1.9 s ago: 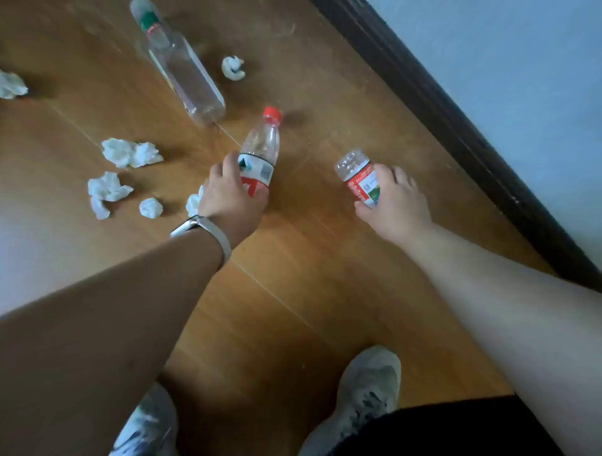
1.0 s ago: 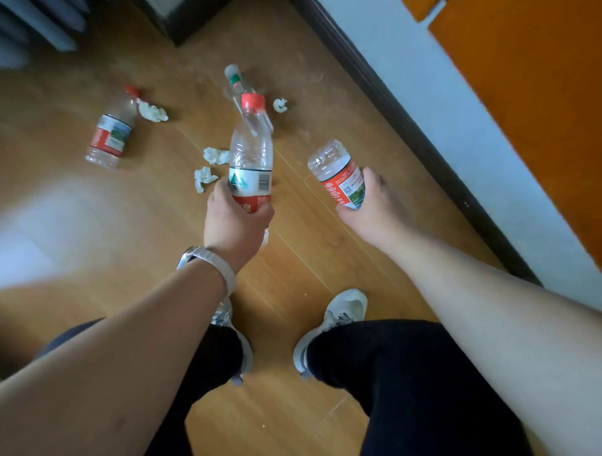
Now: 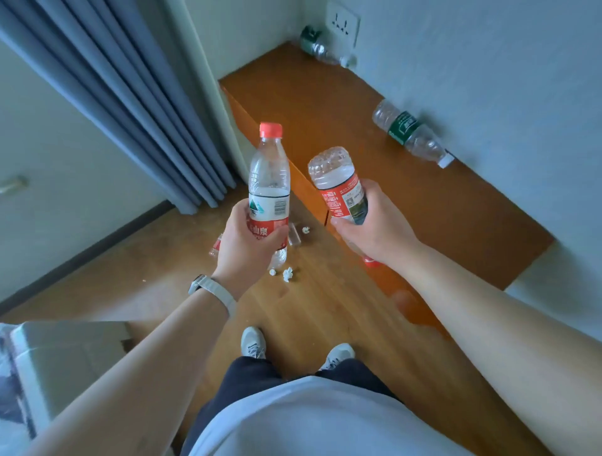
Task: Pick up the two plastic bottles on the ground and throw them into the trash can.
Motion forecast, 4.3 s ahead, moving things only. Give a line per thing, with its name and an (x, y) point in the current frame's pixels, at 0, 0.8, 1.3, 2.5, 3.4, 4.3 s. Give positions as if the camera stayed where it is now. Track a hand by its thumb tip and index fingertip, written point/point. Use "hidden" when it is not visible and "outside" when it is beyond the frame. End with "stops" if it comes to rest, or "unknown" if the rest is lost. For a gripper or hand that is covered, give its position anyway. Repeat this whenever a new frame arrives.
red-capped plastic bottle with red and white label: (269, 197) outside outside hidden hidden hidden
red-capped plastic bottle with red and white label: (346, 203) outside outside hidden hidden hidden
left hand: (287, 226)/(261, 201) (571, 204)/(566, 155) outside unknown
right hand: (331, 218)/(347, 186) outside outside unknown

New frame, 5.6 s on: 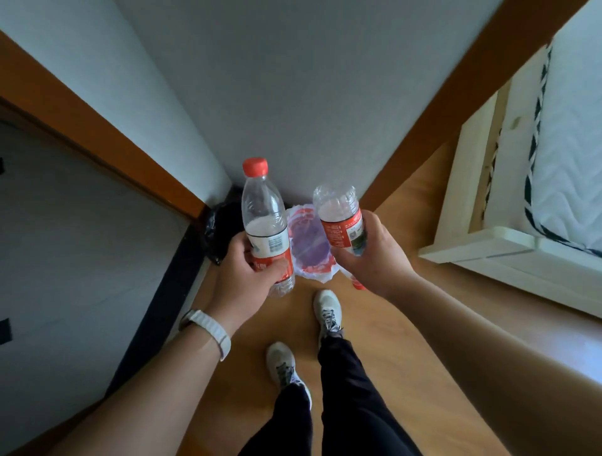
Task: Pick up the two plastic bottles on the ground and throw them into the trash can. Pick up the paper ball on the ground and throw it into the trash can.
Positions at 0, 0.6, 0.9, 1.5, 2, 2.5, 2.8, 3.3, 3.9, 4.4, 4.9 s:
red-capped plastic bottle with red and white label: (266, 228) (294, 233) (303, 233) (308, 234) (308, 234) hidden hidden hidden hidden hidden hidden
red-capped plastic bottle with red and white label: (343, 232) (328, 234) (319, 241) (312, 257) (312, 257) hidden hidden hidden hidden hidden hidden
left hand: (289, 263)/(264, 233) (309, 248)/(294, 240) (309, 251)/(298, 245) (296, 243)/(293, 228) (283, 266)/(290, 228) (596, 382)/(601, 294) outside unknown
right hand: (327, 247)/(349, 213) (319, 242)/(331, 228) (317, 249)/(327, 234) (324, 238)/(330, 228) (355, 282)/(368, 251) outside outside unknown

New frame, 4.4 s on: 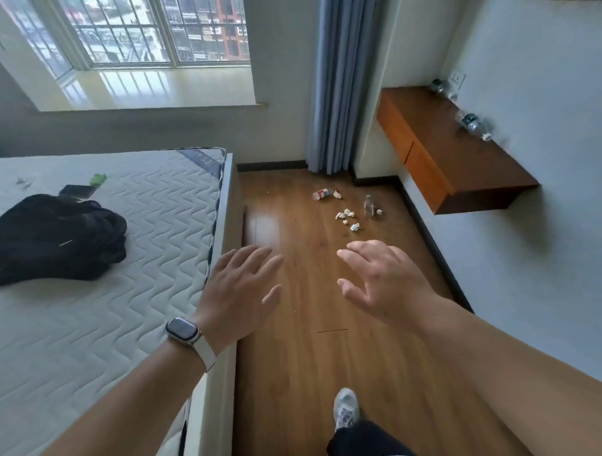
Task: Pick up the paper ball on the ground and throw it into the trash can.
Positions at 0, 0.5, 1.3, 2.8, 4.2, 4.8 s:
small white paper ball: (345, 222) (345, 222) (345, 222) (345, 222) (345, 199) (334, 143)
crumpled white paper wad: (355, 227) (355, 227) (355, 227) (355, 227) (360, 204) (357, 146)
left hand: (277, 288)/(275, 260) (336, 186)/(334, 171) (363, 143)/(365, 133) (347, 209)/(346, 206) (346, 200)/(345, 198) (335, 145)/(335, 141)
right hand: (343, 281)/(343, 256) (376, 192)/(377, 186) (398, 144)/(401, 144) (361, 212)/(362, 210) (363, 204)/(361, 203) (361, 146)/(358, 145)

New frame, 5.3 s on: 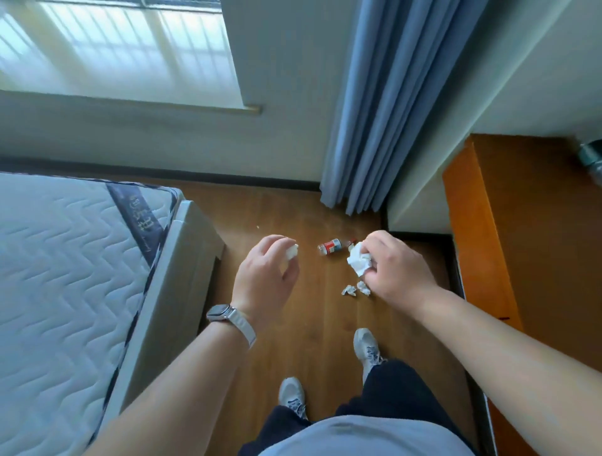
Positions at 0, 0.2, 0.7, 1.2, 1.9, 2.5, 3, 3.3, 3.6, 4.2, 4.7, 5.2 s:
small white paper ball: (292, 251) (271, 242) (225, 253) outside hidden hidden hidden hidden hidden hidden hidden hidden
crumpled white paper wad: (359, 260) (344, 235) (297, 201) (198, 408) hidden hidden hidden hidden hidden hidden hidden hidden
left hand: (293, 260)/(292, 246) (275, 248)/(271, 236) (234, 257)/(222, 245) outside unknown
right hand: (369, 267)/(366, 257) (350, 240)/(350, 231) (305, 206)/(296, 195) (210, 383)/(180, 378) unknown

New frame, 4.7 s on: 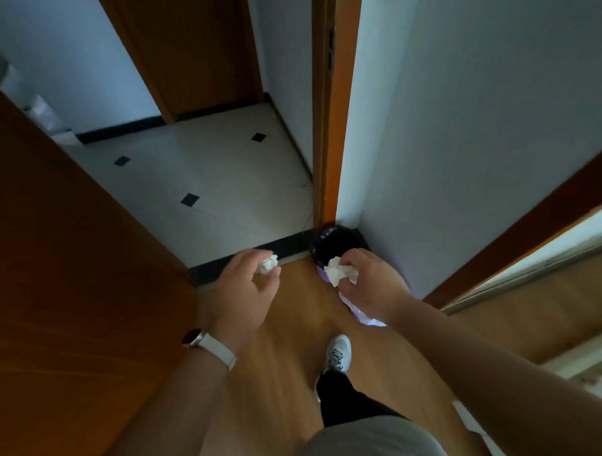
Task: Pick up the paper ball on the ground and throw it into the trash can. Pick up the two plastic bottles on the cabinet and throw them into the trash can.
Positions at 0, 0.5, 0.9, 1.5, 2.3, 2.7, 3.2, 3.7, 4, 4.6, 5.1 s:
small white paper ball: (268, 264) (316, 190) (325, 190) (322, 240) hidden hidden hidden hidden hidden hidden hidden
crumpled white paper wad: (339, 272) (363, 183) (359, 182) (339, 224) (337, 218) (337, 218) hidden hidden hidden hidden hidden
left hand: (277, 271)/(272, 255) (322, 195)/(319, 188) (329, 193)/(328, 189) (324, 242)/(324, 240) (327, 235)/(330, 230) (334, 195)/(340, 191) (365, 152)/(376, 147) (431, 179)/(454, 172) (520, 260)/(553, 255) outside unknown
right hand: (342, 274)/(338, 259) (364, 202)/(363, 194) (360, 205)/(361, 200) (342, 244)/(344, 240) (344, 242)/(348, 241) (352, 202)/(359, 203) (384, 156)/(400, 154) (461, 204)/(492, 202) (557, 326)/outside outside unknown

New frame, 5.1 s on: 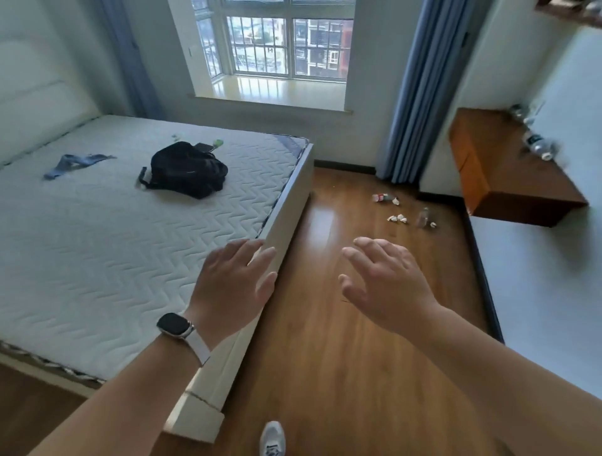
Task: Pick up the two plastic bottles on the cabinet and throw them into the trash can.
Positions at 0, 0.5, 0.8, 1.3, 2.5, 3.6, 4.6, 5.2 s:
left hand: (270, 275)/(267, 253) (262, 205)/(267, 189) (280, 186)/(285, 173) (334, 145)/(336, 138) (367, 95)/(374, 92) (475, 85)/(478, 86) (513, 100)/(521, 100) (519, 111)/(528, 108)
right hand: (345, 279)/(351, 256) (317, 216)/(329, 207) (329, 194)/(340, 188) (379, 153)/(386, 154) (398, 100)/(408, 103) (498, 92)/(507, 94) (527, 111)/(538, 113) (525, 130)/(539, 129)

